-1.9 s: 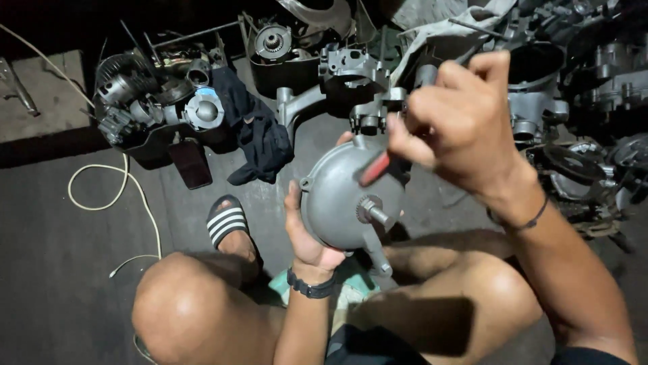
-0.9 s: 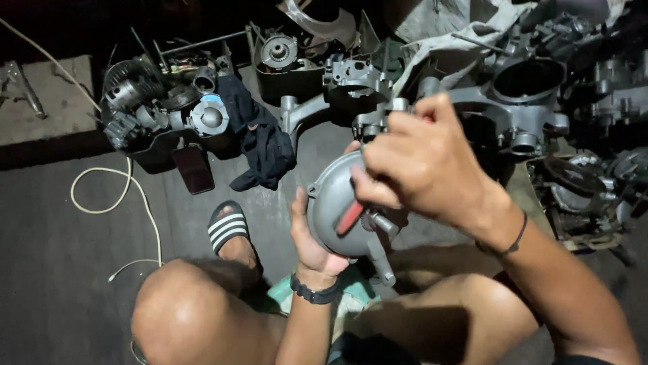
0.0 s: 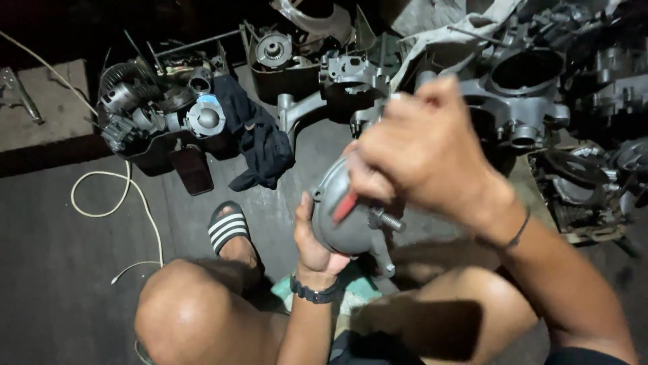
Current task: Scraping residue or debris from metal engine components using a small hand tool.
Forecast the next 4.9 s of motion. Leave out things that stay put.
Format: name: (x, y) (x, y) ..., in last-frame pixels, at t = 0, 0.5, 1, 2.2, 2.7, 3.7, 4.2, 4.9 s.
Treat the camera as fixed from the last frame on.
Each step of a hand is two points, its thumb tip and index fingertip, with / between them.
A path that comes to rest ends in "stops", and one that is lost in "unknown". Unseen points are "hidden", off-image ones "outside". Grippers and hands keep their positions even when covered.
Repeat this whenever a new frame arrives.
small red wire brush: (353, 196) (355, 219) (369, 201) (350, 227) (352, 231) (376, 176) (358, 211) (367, 190)
left hand: (306, 191)/(351, 159) (300, 193)/(350, 154) (297, 192)/(348, 145) (322, 200)/(362, 189) (328, 198)/(364, 184) (295, 194)/(347, 149) (293, 196)/(344, 148) (294, 195)/(351, 150)
right hand: (349, 140)/(380, 166) (349, 169)/(385, 185) (388, 146)/(411, 171) (348, 174)/(379, 189) (347, 185)/(384, 196) (384, 127)/(413, 150) (369, 159)/(392, 180) (377, 136)/(408, 163)

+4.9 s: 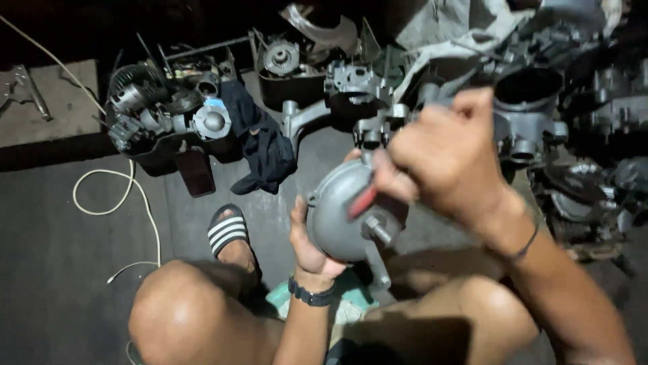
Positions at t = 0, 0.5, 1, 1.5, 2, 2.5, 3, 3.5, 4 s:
round gray metal engine cover: (354, 211) (358, 211) (352, 208) (345, 205) (342, 205) (338, 200) (336, 199) (339, 203) (343, 211)
small red wire brush: (371, 194) (366, 186) (355, 211) (355, 216) (356, 211) (363, 184) (352, 197) (355, 194) (368, 173)
left hand: (298, 196)/(355, 155) (302, 194)/(354, 159) (295, 190)/(348, 152) (280, 194)/(333, 148) (283, 196)/(329, 149) (276, 201)/(318, 147) (272, 199)/(318, 145) (286, 211)/(326, 148) (312, 231)/(335, 153)
right hand: (382, 141)/(411, 168) (373, 132)/(404, 156) (356, 167)/(380, 178) (353, 169)/(388, 184) (365, 163)/(391, 181) (378, 192)/(381, 181) (367, 201)/(374, 198) (372, 206)/(393, 202) (388, 189)/(396, 179)

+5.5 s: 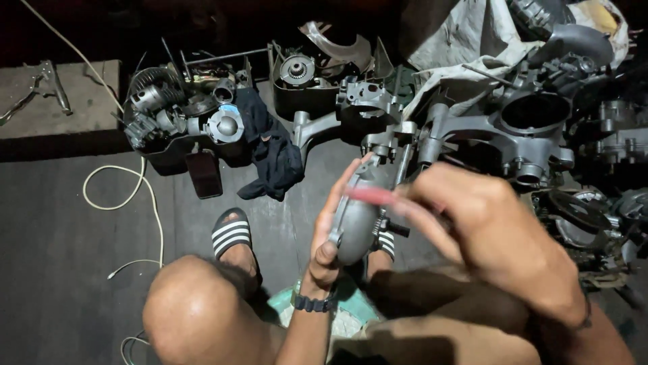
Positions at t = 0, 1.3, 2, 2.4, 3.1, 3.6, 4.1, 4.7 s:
round gray metal engine cover: (357, 216) (358, 215) (357, 215) (356, 214) (333, 188) (342, 181) (360, 148) (354, 171)
small red wire brush: (384, 197) (379, 219) (373, 219) (376, 212) (354, 184) (360, 164) (361, 129) (348, 159)
left hand: (333, 248)/(356, 161) (328, 245)/(351, 158) (319, 238)/(350, 158) (305, 223)/(341, 168) (272, 190)/(322, 161) (272, 189)/(292, 153) (640, 361)/(639, 333) outside/(643, 337)
right hand: (397, 214)/(405, 207) (396, 230)/(412, 230) (387, 231)/(404, 226) (390, 221)/(400, 209) (353, 224)/(383, 184) (352, 179)/(379, 180) (366, 136)/(394, 150) (356, 164)/(380, 172)

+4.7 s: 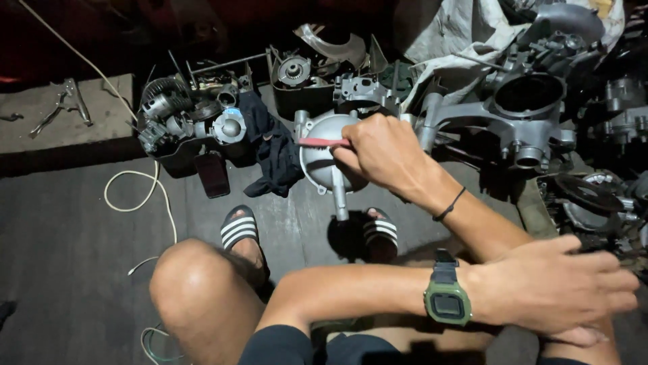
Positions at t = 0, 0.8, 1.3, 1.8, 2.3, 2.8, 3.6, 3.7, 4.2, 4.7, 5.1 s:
round gray metal engine cover: (337, 154) (339, 156) (339, 154) (355, 124) (310, 146) (312, 165) (316, 169) (316, 170) (331, 175) (334, 178) (338, 181)
small red wire brush: (331, 143) (335, 144) (334, 143) (338, 113) (300, 135) (467, 225) (394, 130) (387, 120) (367, 189) (366, 197) (385, 181)
left hand: (606, 337)/(626, 298) (600, 345)/(606, 306) (596, 348)/(592, 323) (235, 155)/(246, 140) (264, 139)/(296, 98) (268, 133)/(315, 93) (268, 158)/(326, 123) (267, 160)/(326, 125) (281, 157)/(349, 123) (284, 160)/(355, 126) (285, 163)/(358, 126)
right hand: (338, 147)/(362, 154) (340, 148)/(367, 152) (340, 149)/(367, 153) (347, 119)/(376, 121) (306, 146)/(334, 141) (471, 229)/(437, 243) (459, 51)/(469, 66) (400, 109)/(416, 109) (365, 192)/(388, 173) (368, 198)/(397, 175) (384, 185)/(415, 161)

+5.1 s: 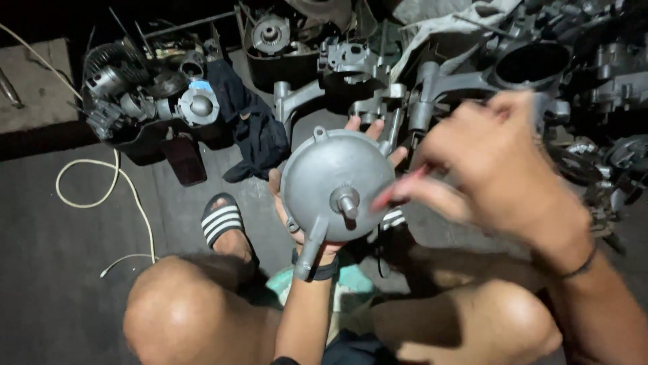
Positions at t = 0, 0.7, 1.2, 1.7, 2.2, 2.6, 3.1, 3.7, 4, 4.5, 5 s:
round gray metal engine cover: (338, 186) (346, 188) (346, 184) (350, 181) (338, 183) (341, 181) (341, 185) (342, 181) (344, 188) (345, 198) (348, 203)
small red wire brush: (396, 190) (413, 177) (399, 187) (401, 181) (406, 187) (389, 215) (382, 220) (394, 197) (410, 177) (406, 193) (415, 192)
left hand: (275, 169)/(359, 118) (285, 173)/(371, 125) (287, 167)/(364, 121) (291, 165)/(365, 119) (279, 173)/(353, 117) (275, 169)/(345, 111) (285, 178)/(353, 123) (286, 191)/(355, 141) (292, 191)/(362, 145) (294, 192)/(365, 148) (288, 185)/(359, 139)
right hand: (395, 194)/(430, 165) (404, 199)/(439, 165) (390, 211)/(421, 172) (397, 197)/(429, 167) (400, 206)/(431, 177) (394, 212)/(421, 188) (386, 219)/(419, 193) (399, 213)/(420, 191) (404, 198)/(430, 174) (404, 206)/(429, 185) (411, 218)/(436, 188)

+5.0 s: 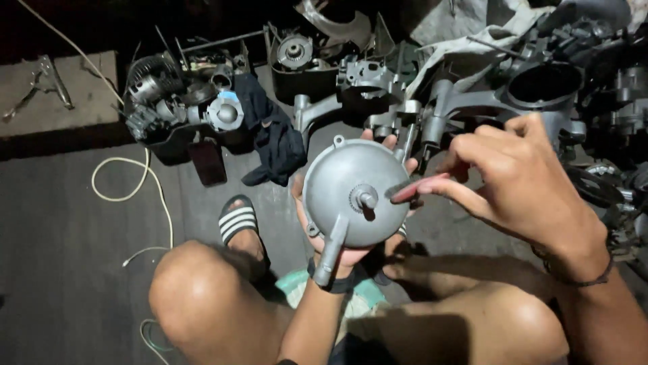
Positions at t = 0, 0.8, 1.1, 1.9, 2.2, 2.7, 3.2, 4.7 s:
round gray metal engine cover: (356, 194) (358, 194) (355, 203) (361, 220) (375, 231) (390, 217) (387, 218) (364, 210)
small red wire brush: (419, 187) (418, 193) (408, 207) (407, 197) (410, 222) (406, 236) (401, 238) (387, 216)
left hand: (302, 174)/(370, 136) (299, 185)/(374, 136) (290, 194)/(370, 139) (318, 224)/(385, 144) (337, 227)/(391, 162) (365, 211)/(400, 156) (365, 203)/(399, 160) (326, 185)/(386, 159)
right hand: (415, 210)/(440, 183) (423, 200)/(465, 186) (410, 204)/(450, 184) (403, 222)/(421, 209) (408, 247)/(423, 230) (410, 265)/(434, 242) (408, 254)/(433, 232) (399, 208)/(409, 194)

